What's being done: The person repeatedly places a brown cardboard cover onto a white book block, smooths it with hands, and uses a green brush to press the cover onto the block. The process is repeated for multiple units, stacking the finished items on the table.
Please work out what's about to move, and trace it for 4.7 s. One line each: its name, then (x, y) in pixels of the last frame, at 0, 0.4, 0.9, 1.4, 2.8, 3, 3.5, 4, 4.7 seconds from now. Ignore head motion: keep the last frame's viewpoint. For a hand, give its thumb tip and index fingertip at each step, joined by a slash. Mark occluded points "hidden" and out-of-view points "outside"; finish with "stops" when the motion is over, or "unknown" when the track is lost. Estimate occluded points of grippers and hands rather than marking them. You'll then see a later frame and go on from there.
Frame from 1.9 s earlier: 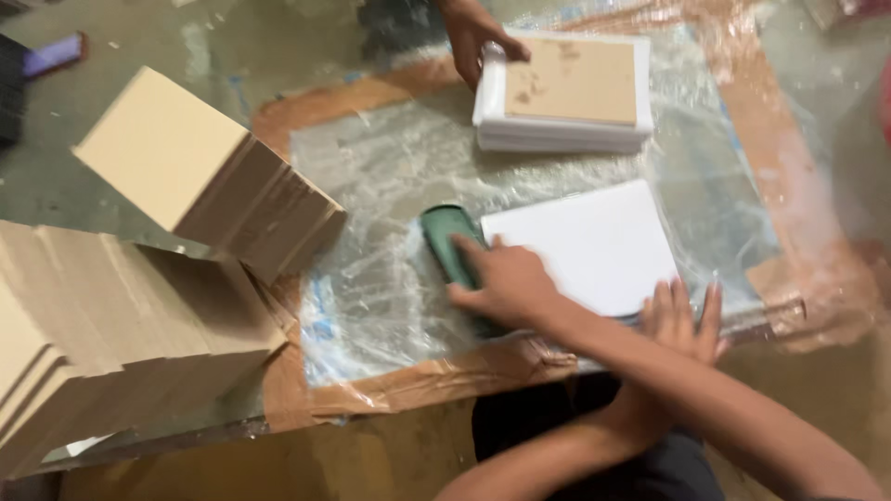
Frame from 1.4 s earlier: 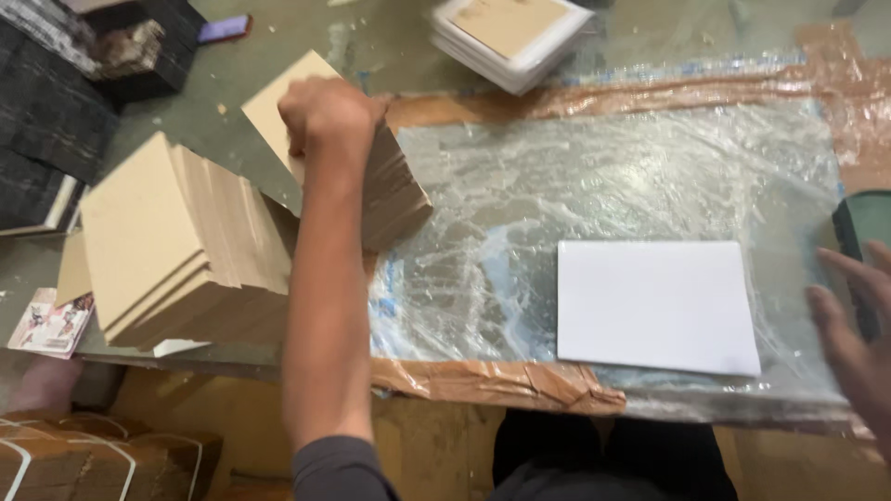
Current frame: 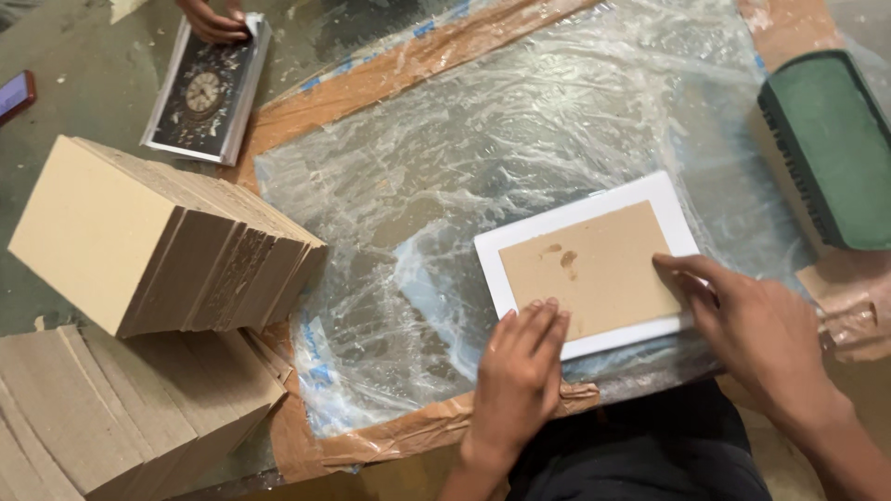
brown cardboard cover: (590, 273) (573, 279) (582, 279) (586, 274) (569, 265) (567, 267) (577, 265) (588, 269) (590, 275)
left hand: (551, 348)/(557, 307) (518, 278)/(469, 241) (500, 273)/(478, 267) (540, 319)/(503, 260) (522, 319)/(464, 249) (523, 322)/(461, 250) (527, 318)/(468, 236) (529, 329)/(476, 242) (531, 330)/(479, 246)
right hand: (680, 288)/(666, 259) (609, 315)/(607, 275) (600, 321)/(602, 271) (603, 320)/(600, 264) (551, 479)/(559, 474) (574, 464)/(590, 451) (671, 445)/(678, 459) (583, 415)/(555, 359) (576, 409)/(556, 373)

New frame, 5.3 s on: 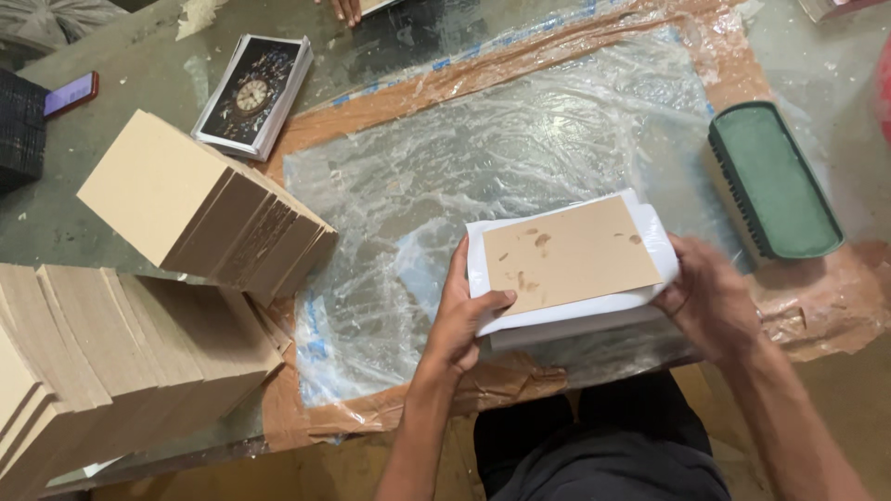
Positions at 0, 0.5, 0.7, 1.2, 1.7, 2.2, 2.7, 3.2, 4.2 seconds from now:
green brush: (773, 181) (773, 181) (773, 181) (773, 181) (773, 181) (755, 163) (754, 179) (800, 182) (851, 109)
brown cardboard cover: (571, 255) (547, 169) (534, 118) (528, 134) stops
left hand: (511, 297)/(476, 232) (498, 212)/(465, 138) (496, 165)/(465, 111) (483, 270)/(447, 232) (488, 299)/(460, 245) (497, 325)/(480, 265) (497, 325)/(482, 264) (497, 320)/(483, 256) (508, 218)/(502, 187)
right hand: (679, 246)/(634, 229) (605, 183)/(613, 101) (583, 128)/(599, 96) (647, 210)/(669, 160) (698, 222)/(715, 176) (741, 213)/(780, 156) (710, 206)/(756, 172) (809, 236)/(843, 170) (841, 164)/(887, 98)

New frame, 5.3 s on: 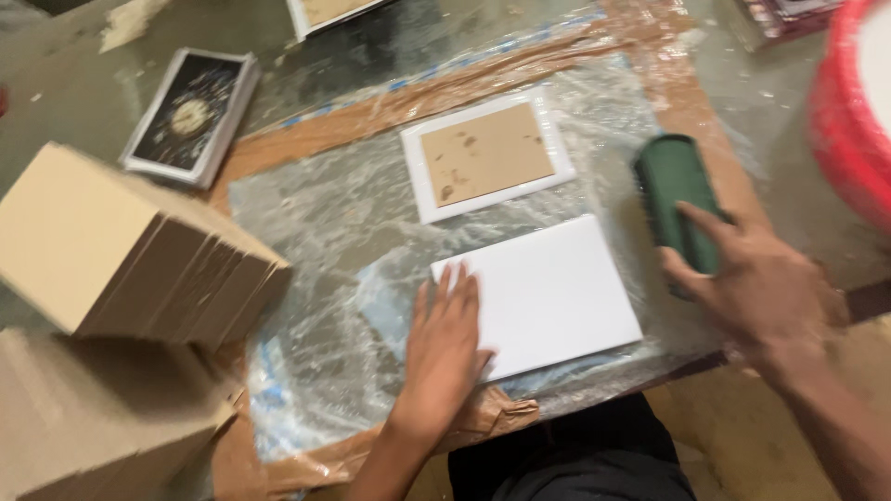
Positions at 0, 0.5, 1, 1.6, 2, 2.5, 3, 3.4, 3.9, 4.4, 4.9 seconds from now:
green brush: (681, 209) (679, 194) (684, 219) (692, 260) (453, 328) (681, 201) (708, 217) stops
brown cardboard cover: (70, 234) (70, 234) (70, 234) (70, 234) (70, 234) (70, 234) outside (544, 308) stops
left hand: (491, 344)/(472, 270) (481, 371)/(454, 284) (482, 373)/(456, 288) (552, 372)/(541, 317) (703, 356)/(687, 320) (122, 272)/(56, 297) (105, 193)/(92, 199) (504, 368)/(516, 334) (507, 385)/(526, 347) (491, 314)/(443, 277) (478, 309)/(446, 298)
right hand: (665, 259)/(683, 211) (672, 239)/(679, 199) (657, 256)/(683, 199) (667, 284)/(690, 226) (449, 375)/(449, 317) (668, 244)/(672, 200) (671, 319)/(671, 281) (643, 318)/(626, 289) (619, 342)/(603, 308) (566, 349)/(556, 304) (564, 347)/(556, 307)

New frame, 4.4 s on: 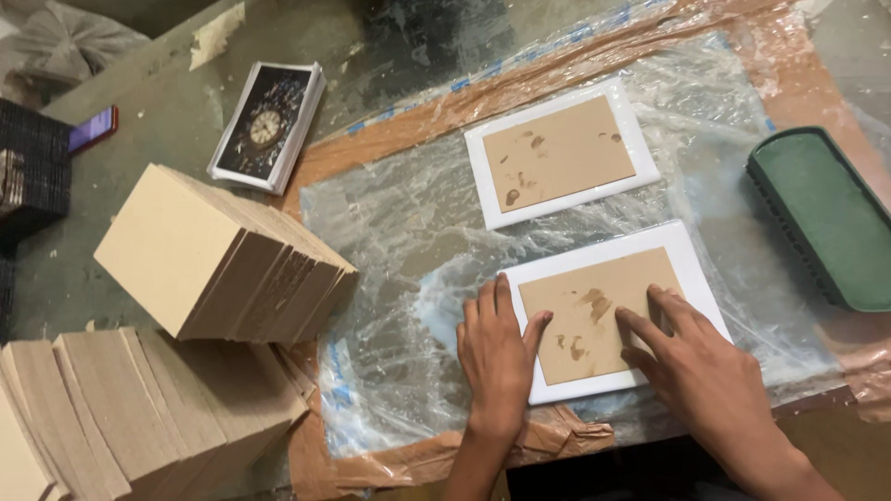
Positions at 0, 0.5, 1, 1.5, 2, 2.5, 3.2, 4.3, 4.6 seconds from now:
green brush: (824, 216) (824, 216) (824, 216) (824, 216) (824, 216) (824, 216) (553, 325) (726, 217) (805, 227)
brown cardboard cover: (603, 315) (604, 316) (596, 321) (578, 263) (552, 146) (547, 163) stops
left hand: (551, 315)/(501, 275) (537, 309)/(504, 297) (544, 324)/(533, 295) (522, 309)/(502, 247) (512, 188)/(483, 164) (503, 203)/(453, 170) (545, 381)/(518, 293) (387, 361)/(335, 339) (233, 206)/(192, 273)
right hand: (633, 356)/(622, 308) (630, 353)/(622, 311) (622, 353)/(617, 307) (673, 273)/(670, 236) (617, 163)/(635, 106) (662, 163)/(704, 109) (548, 345)/(549, 271) (687, 271)/(729, 221) (727, 275)/(745, 225)

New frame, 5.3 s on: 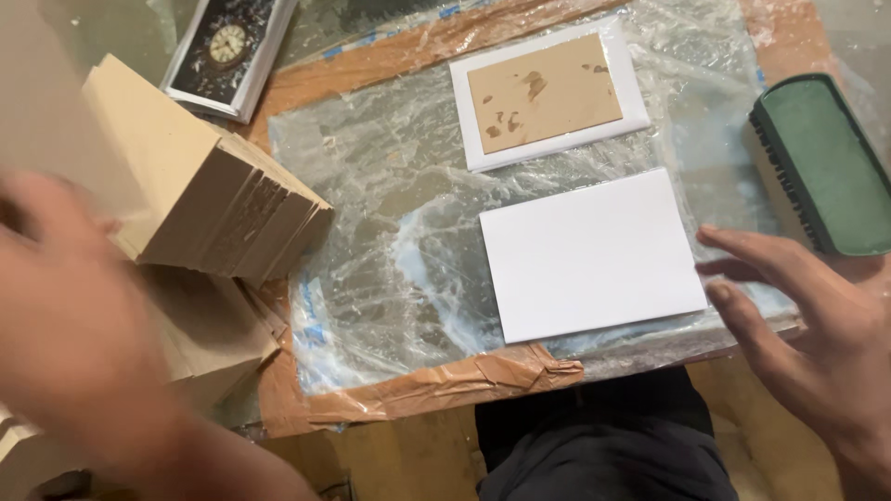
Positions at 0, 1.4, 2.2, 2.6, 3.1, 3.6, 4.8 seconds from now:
green brush: (826, 164) (826, 164) (826, 164) (826, 164) (826, 164) (826, 164) (695, 184)
brown cardboard cover: (63, 118) (578, 274) (575, 265) (573, 271) (573, 267) (576, 197) (538, 86)
left hand: (92, 170)/(9, 160) (521, 259)/(477, 220) (507, 255)/(479, 247) (496, 259)/(483, 249) (519, 288)/(493, 242) (503, 225)/(473, 169) (519, 313)/(487, 228)
right hand: (712, 290)/(717, 235) (591, 299)/(583, 251) (597, 296)/(580, 246) (590, 297)/(581, 249) (582, 289)/(581, 240) (656, 205)/(653, 166) (664, 206)/(696, 129)

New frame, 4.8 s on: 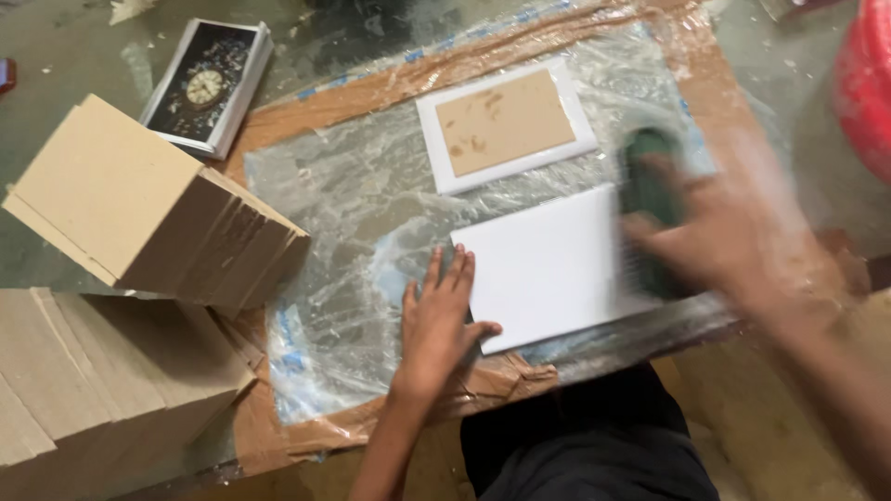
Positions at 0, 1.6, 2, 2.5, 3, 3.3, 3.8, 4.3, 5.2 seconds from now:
green brush: (654, 209) (750, 180) stops
brown cardboard cover: (104, 186) (84, 196) (577, 257) (561, 261) (566, 258) (569, 264) (541, 283) (540, 279) (540, 304)
left hand: (500, 332)/(468, 251) (196, 160)/(158, 182) (519, 304)/(528, 274) (520, 338)/(534, 302) (515, 335)/(537, 302) (519, 303)/(517, 285) (486, 278)/(448, 263) (489, 280)/(453, 269) (485, 291)/(447, 270)
right hand: (629, 229)/(652, 162) (674, 278)/(689, 228) (671, 258)/(650, 230) (636, 288)/(626, 257) (639, 288)/(626, 253) (633, 282)/(628, 258) (580, 296)/(565, 287) (564, 280)/(562, 247) (552, 323)/(549, 288)

